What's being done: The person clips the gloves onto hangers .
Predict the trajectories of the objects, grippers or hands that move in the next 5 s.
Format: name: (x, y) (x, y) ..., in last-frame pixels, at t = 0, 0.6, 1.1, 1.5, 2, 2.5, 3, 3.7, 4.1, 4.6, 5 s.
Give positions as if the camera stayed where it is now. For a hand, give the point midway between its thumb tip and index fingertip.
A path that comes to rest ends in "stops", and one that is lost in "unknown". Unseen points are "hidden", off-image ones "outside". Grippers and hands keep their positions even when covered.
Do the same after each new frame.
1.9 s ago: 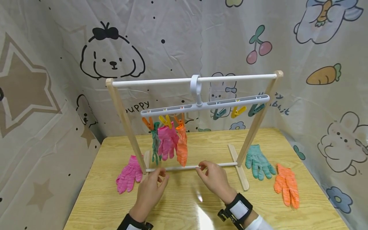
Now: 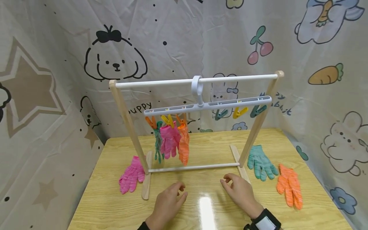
orange knit glove: (290, 186) (290, 186) (290, 186) (290, 186) (287, 181) (287, 182) (285, 181) (284, 178) (281, 172) (276, 167) (267, 164)
left hand: (182, 188) (192, 189) (200, 195) (202, 196) (204, 197) (204, 196) (203, 194) (206, 187) (206, 180) (207, 172) (209, 164)
right hand: (217, 177) (237, 172) (252, 174) (270, 175) (280, 181) (285, 183) (284, 181) (282, 173) (278, 168) (272, 163) (264, 161)

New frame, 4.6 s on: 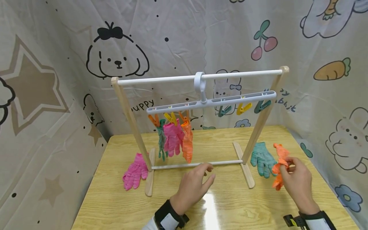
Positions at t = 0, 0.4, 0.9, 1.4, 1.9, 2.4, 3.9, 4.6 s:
orange knit glove: (281, 165) (272, 163) (260, 161) (245, 158) (235, 153) (231, 148) (227, 143) (227, 144)
left hand: (210, 170) (212, 162) (213, 153) (213, 140) (213, 129) (212, 121) (220, 114) (220, 116)
right hand: (276, 161) (268, 158) (257, 157) (243, 154) (234, 149) (230, 144) (227, 140) (226, 140)

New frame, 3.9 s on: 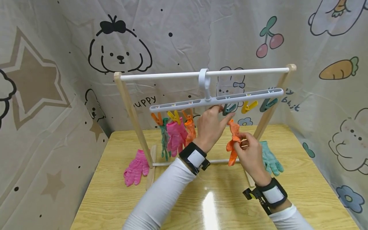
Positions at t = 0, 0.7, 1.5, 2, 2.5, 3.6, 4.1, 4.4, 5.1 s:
orange knit glove: (233, 142) (233, 143) (234, 146) (234, 143) (232, 141) (228, 141) (225, 141) stops
right hand: (230, 138) (229, 139) (229, 142) (230, 140) (228, 137) (226, 136) (222, 134) stops

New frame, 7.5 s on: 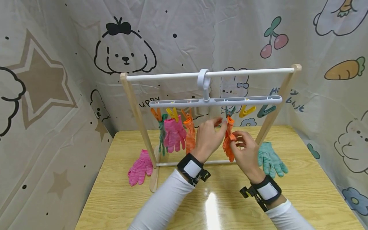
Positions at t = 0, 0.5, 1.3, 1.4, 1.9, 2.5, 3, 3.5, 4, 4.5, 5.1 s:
orange knit glove: (229, 139) (228, 139) (219, 141) stops
left hand: (220, 120) (219, 124) (214, 130) (213, 130) (209, 138) (206, 150) (202, 160) (192, 168) (185, 171) (178, 169) (164, 167)
right hand: (226, 135) (226, 137) (225, 143) (225, 144) (223, 150) (222, 158) (219, 163) (215, 168) (212, 170) (208, 174) (200, 176)

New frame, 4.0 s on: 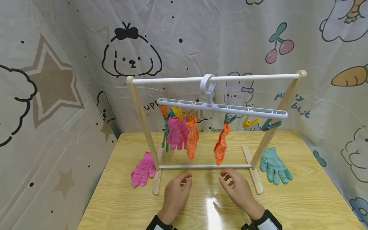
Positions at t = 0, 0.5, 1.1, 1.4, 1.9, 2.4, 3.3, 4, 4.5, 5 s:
left hand: (187, 173) (180, 172) (166, 169) (159, 170) (149, 168) (142, 168) (140, 169) (136, 174) stops
right hand: (214, 174) (210, 178) (203, 179) (199, 181) (193, 183) (186, 191) (177, 190) (169, 186) (171, 182) (176, 176)

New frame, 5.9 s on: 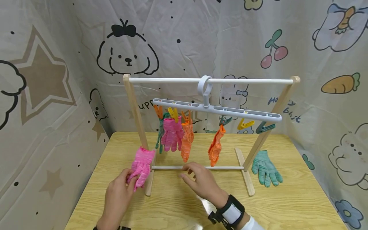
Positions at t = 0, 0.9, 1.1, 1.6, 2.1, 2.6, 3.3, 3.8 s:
pink knit glove: (141, 167) (165, 166) (168, 165) (178, 166) (197, 165) (210, 164) (223, 159) (230, 159)
left hand: (134, 173) (153, 172) (157, 172) (167, 172) (183, 170) (194, 169) (207, 164) (213, 164)
right hand: (177, 170) (189, 161) (193, 159) (204, 156) (217, 149) (228, 141) (238, 127) (240, 120)

